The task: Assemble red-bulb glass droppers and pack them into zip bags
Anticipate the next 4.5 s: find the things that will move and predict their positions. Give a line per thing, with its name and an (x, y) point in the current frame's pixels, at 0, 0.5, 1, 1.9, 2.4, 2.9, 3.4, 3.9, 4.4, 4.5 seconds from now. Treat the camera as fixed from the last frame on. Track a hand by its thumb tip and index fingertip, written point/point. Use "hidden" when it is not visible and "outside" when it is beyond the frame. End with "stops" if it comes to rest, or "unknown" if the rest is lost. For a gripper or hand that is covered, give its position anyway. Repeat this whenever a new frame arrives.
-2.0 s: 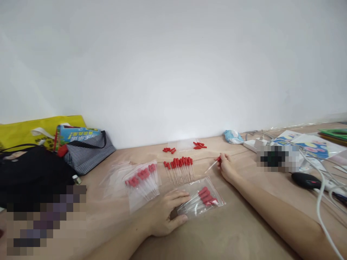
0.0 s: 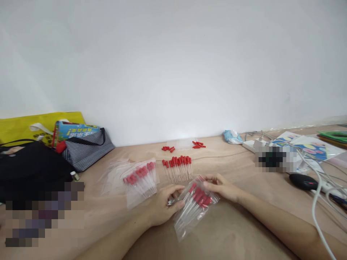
clear zip bag: (194, 207) (218, 174) (218, 168) stops
clear zip bag: hidden (119, 171) (118, 168) (187, 208) (185, 207) (186, 206) (186, 205) (184, 203) (190, 201) (191, 197)
red-bulb glass dropper: hidden hidden (190, 167) (190, 167) (210, 175) (212, 183) (210, 185) (195, 200) (193, 200) (195, 196)
left hand: (184, 204)/(187, 190) (124, 166)/(123, 168) (119, 170)/(117, 172) (188, 223)/(191, 198) (188, 224)/(195, 208) (188, 224)/(196, 206) (187, 224)/(196, 206) (187, 220)/(194, 194) (185, 207)/(191, 193) (181, 209)/(188, 197)
right hand: (202, 186)/(196, 187) (221, 161)/(214, 157) (208, 174)/(209, 165) (187, 157)/(186, 159) (206, 157)/(206, 160) (218, 167)/(218, 168) (216, 168)/(215, 169) (205, 199)/(206, 195) (203, 193)/(205, 189) (205, 191)/(208, 187)

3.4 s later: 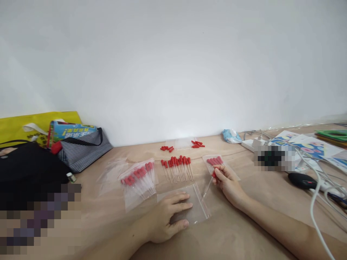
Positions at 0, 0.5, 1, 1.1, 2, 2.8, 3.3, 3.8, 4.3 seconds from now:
clear zip bag: (185, 206) (183, 204) (189, 202) (190, 197) stops
red-bulb glass dropper: (209, 185) (194, 201) (192, 201) (194, 197) (194, 196) (194, 202) (191, 198) stops
red-bulb glass dropper: hidden hidden hidden hidden hidden (190, 168) (190, 168) (218, 176) (214, 174)
left hand: (186, 226)/(195, 207) (186, 222)/(193, 195) (184, 208)/(190, 194) (180, 210)/(187, 198) (179, 203)/(183, 205) (181, 212)/(187, 203) (180, 213)/(172, 215) (180, 211)/(186, 202) (182, 212)/(188, 203)
right hand: (215, 169)/(214, 169) (204, 200)/(206, 196) (202, 194)/(205, 190) (204, 191)/(207, 188) (201, 199)/(199, 189) (201, 166)/(198, 165) (186, 158)/(187, 160) (223, 156)/(222, 158) (224, 164)/(224, 166)

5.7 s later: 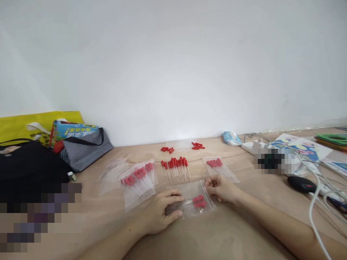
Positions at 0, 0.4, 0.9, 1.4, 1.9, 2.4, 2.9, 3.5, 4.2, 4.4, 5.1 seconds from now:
red-bulb glass dropper: (187, 170) (188, 169) (193, 165) (215, 180) (198, 189) (190, 196) (191, 197) (191, 197) hidden hidden hidden
red-bulb glass dropper: hidden hidden (189, 170) (189, 170) (189, 170) (189, 170) (190, 169) (216, 171) (200, 184) (192, 193) (190, 194)
left hand: (181, 214)/(187, 201) (179, 213)/(189, 202) (177, 215)/(189, 202) (177, 215)/(189, 201) (177, 215)/(185, 189) (177, 215)/(187, 193) (179, 217)/(188, 201) (178, 216)/(187, 200) (178, 217)/(186, 192) (178, 216)/(185, 192) (178, 218)/(188, 198)
right hand: (205, 188)/(207, 189) (185, 158)/(185, 159) (196, 149)/(198, 154) (223, 163)/(224, 168) (205, 184)/(208, 180) (202, 183)/(207, 192) (188, 162)/(188, 162) (218, 154)/(217, 155) (209, 172)/(213, 172) (201, 184)/(204, 184) (182, 157)/(183, 161)

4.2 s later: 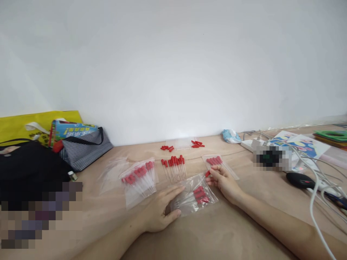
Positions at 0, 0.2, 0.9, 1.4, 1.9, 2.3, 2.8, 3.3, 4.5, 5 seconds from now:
clear zip bag: (193, 195) (193, 195) (192, 196) (192, 195) (193, 196) (192, 195) (192, 195) (190, 196) (210, 171) (209, 170)
clear zip bag: hidden hidden hidden hidden hidden hidden hidden hidden (116, 169) (110, 166)
red-bulb glass dropper: (200, 181) (192, 190) (190, 191) (190, 190) (190, 191) hidden hidden hidden hidden hidden
red-bulb glass dropper: hidden (184, 168) (184, 167) (199, 156) (214, 172) (197, 181) (190, 190) (189, 192) hidden hidden
left hand: (178, 214)/(186, 189) (178, 214)/(186, 189) (178, 215)/(189, 196) (178, 214)/(187, 193) (178, 214)/(187, 194) (178, 213)/(186, 193) (178, 213)/(186, 189) (178, 213)/(186, 189) (120, 166)/(118, 165) (109, 167)/(110, 170)
right hand: (209, 169)/(213, 170) (201, 182)/(204, 182) (182, 156)/(183, 159) (201, 143)/(202, 149) (222, 158)/(224, 162) (206, 170)/(208, 175) (199, 184)/(199, 179) (196, 177)/(202, 182) (209, 152)/(207, 155) (188, 160)/(187, 160)

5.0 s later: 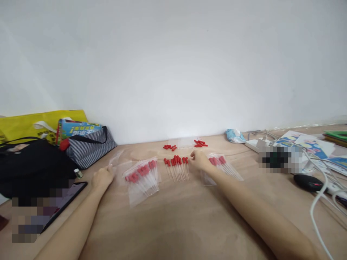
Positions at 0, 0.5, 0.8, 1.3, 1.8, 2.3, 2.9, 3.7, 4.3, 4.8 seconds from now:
clear zip bag: (114, 164) (182, 202) (186, 200) (187, 199) (187, 197) (186, 199) (187, 198) (185, 197) (188, 192) (189, 195)
red-bulb glass dropper: (188, 168) (200, 173) (210, 177) (212, 177) (199, 189) (190, 201) (190, 199) (188, 195) (190, 197) (191, 201)
left hand: (112, 165)/(114, 168) (169, 205)/(178, 192) (180, 228)/(190, 208) (184, 227)/(192, 208) (184, 226)/(194, 210) (183, 227)/(196, 208) (177, 218)/(183, 202) (178, 214)/(183, 199) (176, 208)/(183, 200) (173, 208)/(180, 201)

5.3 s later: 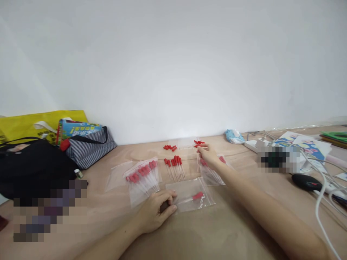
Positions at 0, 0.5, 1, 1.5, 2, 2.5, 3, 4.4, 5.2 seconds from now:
red-bulb glass dropper: (198, 162) (212, 174) (197, 188) (190, 195) (190, 195) (189, 195) (190, 195) (189, 196) (192, 198)
red-bulb glass dropper: hidden hidden hidden hidden (181, 168) (181, 167) (202, 166) (191, 194) (190, 195)
red-bulb glass dropper: hidden hidden hidden hidden (179, 166) (178, 167) (192, 168) (190, 169) hidden
left hand: (175, 207)/(172, 211) (176, 208)/(180, 203) (175, 208)/(180, 196) (176, 207)/(181, 195) (176, 207)/(182, 199) stops
right hand: (198, 149)/(197, 149) (217, 163)/(220, 162) (204, 184)/(207, 183) (198, 189)/(207, 196) (190, 162)/(190, 163) (175, 159)/(176, 159) (191, 156)/(194, 159) (203, 187)/(204, 186) unknown

